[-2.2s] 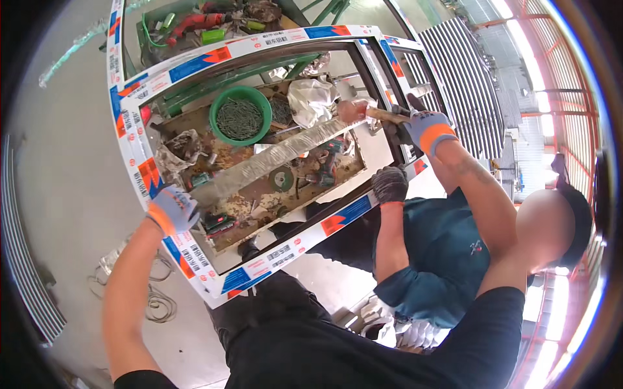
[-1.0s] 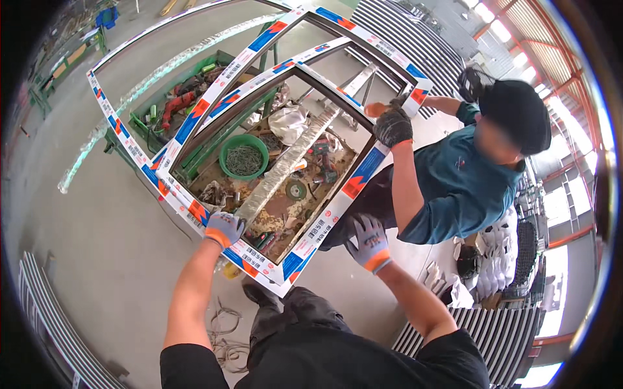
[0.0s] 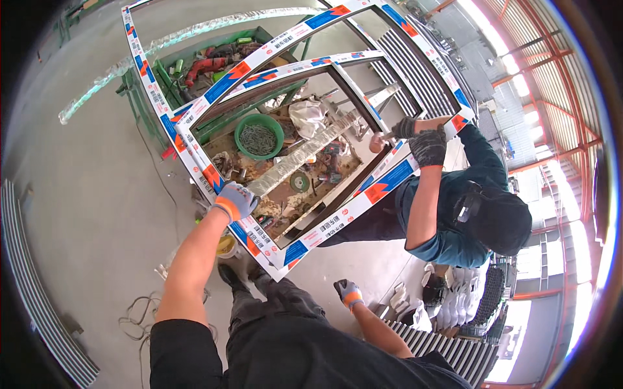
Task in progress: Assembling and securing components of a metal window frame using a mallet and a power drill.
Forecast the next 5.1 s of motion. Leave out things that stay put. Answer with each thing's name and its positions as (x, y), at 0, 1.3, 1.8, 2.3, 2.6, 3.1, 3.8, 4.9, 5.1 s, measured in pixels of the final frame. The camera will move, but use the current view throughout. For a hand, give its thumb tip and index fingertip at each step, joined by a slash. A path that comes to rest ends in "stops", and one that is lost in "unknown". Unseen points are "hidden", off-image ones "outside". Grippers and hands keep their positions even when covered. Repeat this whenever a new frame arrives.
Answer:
orange mallet with wooden handle: (382, 141) (382, 141) (382, 141) (382, 141) (382, 141) (382, 141) (382, 141) (316, 158) (303, 162)
small metal window sash with printed protective tape: (311, 136) (314, 130) (315, 133) (311, 134) (295, 147) (297, 145) (297, 147) (273, 165) (265, 170)
left hand: (256, 200)/(245, 201) (252, 197)/(243, 198) (251, 198)/(240, 198) (249, 198)/(240, 196) (248, 199)/(238, 197) (244, 201)/(231, 199) (246, 205)/(232, 203) (251, 206)/(240, 202) (245, 204)/(235, 199)
right hand: (335, 283)/(338, 284) (326, 294)/(328, 297) (324, 298)/(326, 303) (326, 299)/(327, 304) (325, 301)/(327, 305) (335, 244)/(339, 237) (302, 200)/(305, 206) (351, 143)/(354, 140) (320, 168)/(325, 167)

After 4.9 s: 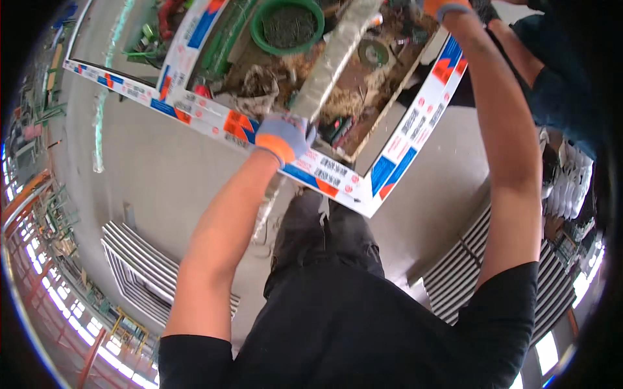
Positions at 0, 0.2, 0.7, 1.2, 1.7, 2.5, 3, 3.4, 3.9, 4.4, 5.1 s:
orange mallet with wooden handle: (376, 51) (336, 73) (394, 238) (342, 227) (329, 205) (114, 106) (171, 117) (326, 196) (321, 196) (327, 213) (365, 231)
small metal window sash with printed protective tape: (316, 63) (309, 74) (318, 68) (314, 53) (304, 59) (301, 42) (307, 54) (306, 63) (305, 70) (314, 65) (325, 67)
left hand: (310, 130)/(296, 128) (302, 130)/(287, 129) (322, 118)/(301, 112) (306, 88)/(289, 88) (306, 110)/(293, 105) (310, 122)/(303, 123) (303, 123)/(299, 122) (305, 111)/(292, 107) (312, 111)/(297, 102) (298, 105)/(282, 102) (322, 127)/(307, 122)
right hand: outside (384, 48)/(390, 43) (375, 241)/(377, 244) (346, 213)/(360, 211) (343, 211)/(346, 209) (219, 86)/(217, 76) (269, 104)/(278, 92) (343, 216)/(354, 214) (338, 216)/(345, 215) (332, 213)/(346, 215) (355, 228)/(363, 233)

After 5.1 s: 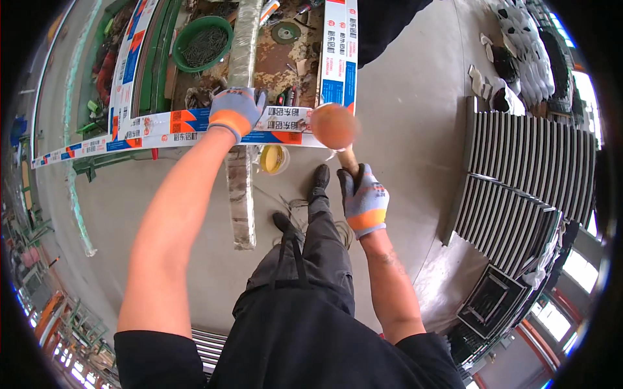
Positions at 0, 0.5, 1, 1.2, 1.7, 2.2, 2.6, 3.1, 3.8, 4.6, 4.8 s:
orange mallet with wooden handle: (337, 132) (326, 134) (342, 132) (316, 132) (405, 104) (373, 123) (338, 112) (350, 112) (238, 60) (177, 90) (178, 55)
small metal window sash with printed protective tape: (238, 44) (247, 42) (243, 35) (239, 42) (233, 40) (237, 43) (237, 43) (237, 44) (231, 27) (222, 23) (220, 20)
left hand: (261, 96)/(247, 101) (255, 99)/(239, 102) (266, 93)/(252, 96) (253, 104)/(237, 107) (251, 99)/(237, 102) (256, 96)/(244, 99) (256, 99)/(246, 104) (257, 105)/(248, 111) (271, 105)/(261, 113) (274, 102)/(276, 104) (272, 106)/(273, 106)
right hand: (343, 172)/(356, 175) (333, 172)/(349, 174) (350, 171)/(360, 175) (326, 175)/(344, 177) (388, 160)/(381, 158) (369, 170)/(373, 174) (362, 158)/(372, 157) (368, 152)/(372, 153) (282, 90)/(287, 91) (208, 80)/(217, 73) (215, 50)/(225, 74)

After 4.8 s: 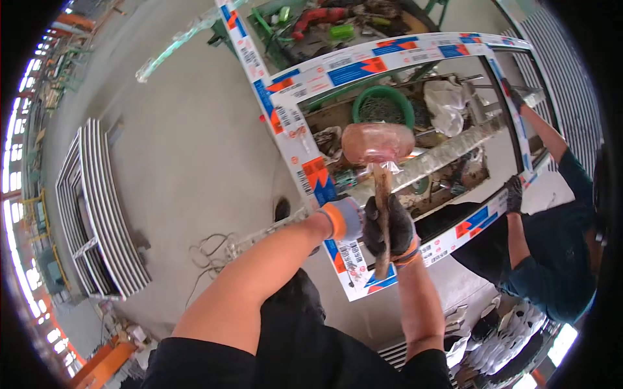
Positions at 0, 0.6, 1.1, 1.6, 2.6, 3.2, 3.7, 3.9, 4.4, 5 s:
orange mallet with wooden handle: (379, 154) (323, 174) (296, 89) (409, 224) (401, 205) stops
small metal window sash with printed protective tape: (414, 141) (414, 140) (415, 143) (398, 154) (384, 155) (382, 166) (386, 159) (389, 158) (393, 151) (391, 153)
left hand: (356, 225)/(355, 223) (364, 224)/(363, 221) (355, 232)/(355, 228) (349, 220)/(345, 215) (342, 212)/(340, 205) (349, 207)/(345, 200) (365, 211)/(354, 194) (367, 212)/(357, 193) (362, 174)/(359, 165) (338, 171)/(332, 163)
right hand: (391, 194)/(374, 213) (359, 199)/(370, 192) (320, 122)/(336, 119) (383, 256)/(389, 260) (383, 244)/(383, 235) (312, 271)/(323, 268) (274, 260)/(285, 262) (264, 264)/(275, 267) (289, 280)/(301, 280) (433, 158)/(437, 159)

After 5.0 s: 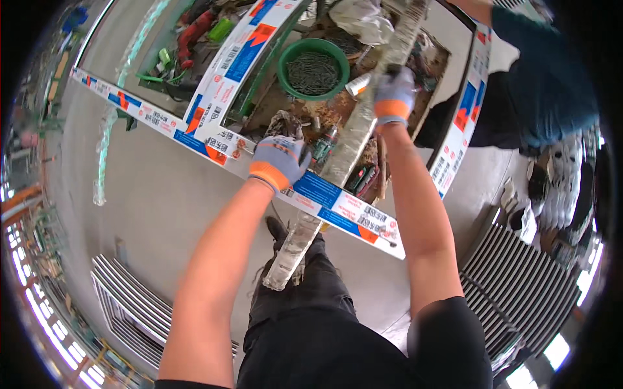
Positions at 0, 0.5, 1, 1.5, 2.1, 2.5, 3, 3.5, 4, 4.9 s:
green and red cordless drill: (358, 177) (377, 157) (395, 138) (419, 144) (389, 228) (371, 230) (371, 227) (362, 233) (358, 244) (362, 238)
small metal window sash with printed protective tape: (346, 97) (353, 93) (338, 99) (349, 98) (358, 87) (357, 92) stops
left hand: (306, 152)/(296, 149) (318, 157)/(305, 155) (309, 158)/(295, 158) (321, 155)/(309, 155) (321, 154)/(311, 151) (312, 128)/(302, 120) (341, 51)/(335, 42) (343, 50)/(337, 44) (342, 46)/(333, 38) (352, 41)/(347, 35)
right hand: (385, 74)/(390, 72) (346, 140)/(341, 138) (366, 147)/(359, 134) (397, 155)/(405, 149) (395, 215)/(397, 200) (347, 214)/(357, 202) (343, 212)/(343, 226) (348, 225)/(345, 230) (339, 230)/(348, 220) (339, 224)/(345, 215)

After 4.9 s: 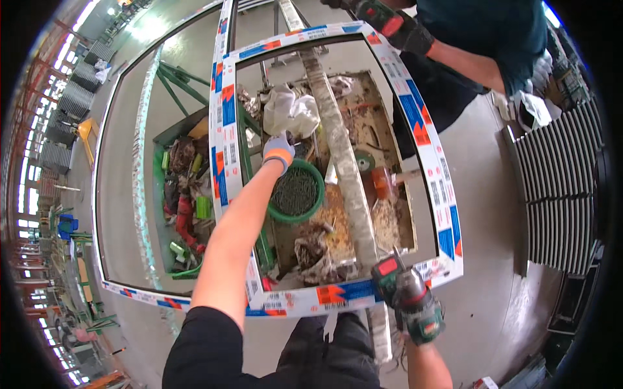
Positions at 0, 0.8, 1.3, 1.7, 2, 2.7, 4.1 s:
green and red cordless drill: (410, 298) (369, 337) (365, 337) (358, 336) (364, 294) (319, 224) (306, 233)
small metal screw: hidden (286, 314) (287, 317) (285, 322) (262, 260) (257, 211) (255, 242)
left hand: (290, 143)/(283, 141) (272, 312)/(276, 308) (271, 314)/(278, 312) (276, 324)/(279, 316) (194, 222)/(189, 203) (238, 195)/(243, 182) (242, 195)/(240, 185)
right hand: (392, 292)/(392, 282) (354, 353)/(353, 338) (352, 350)/(347, 338) (350, 353)/(346, 342) (361, 307)/(351, 303) (315, 237)/(310, 225) (306, 248)/(298, 231)

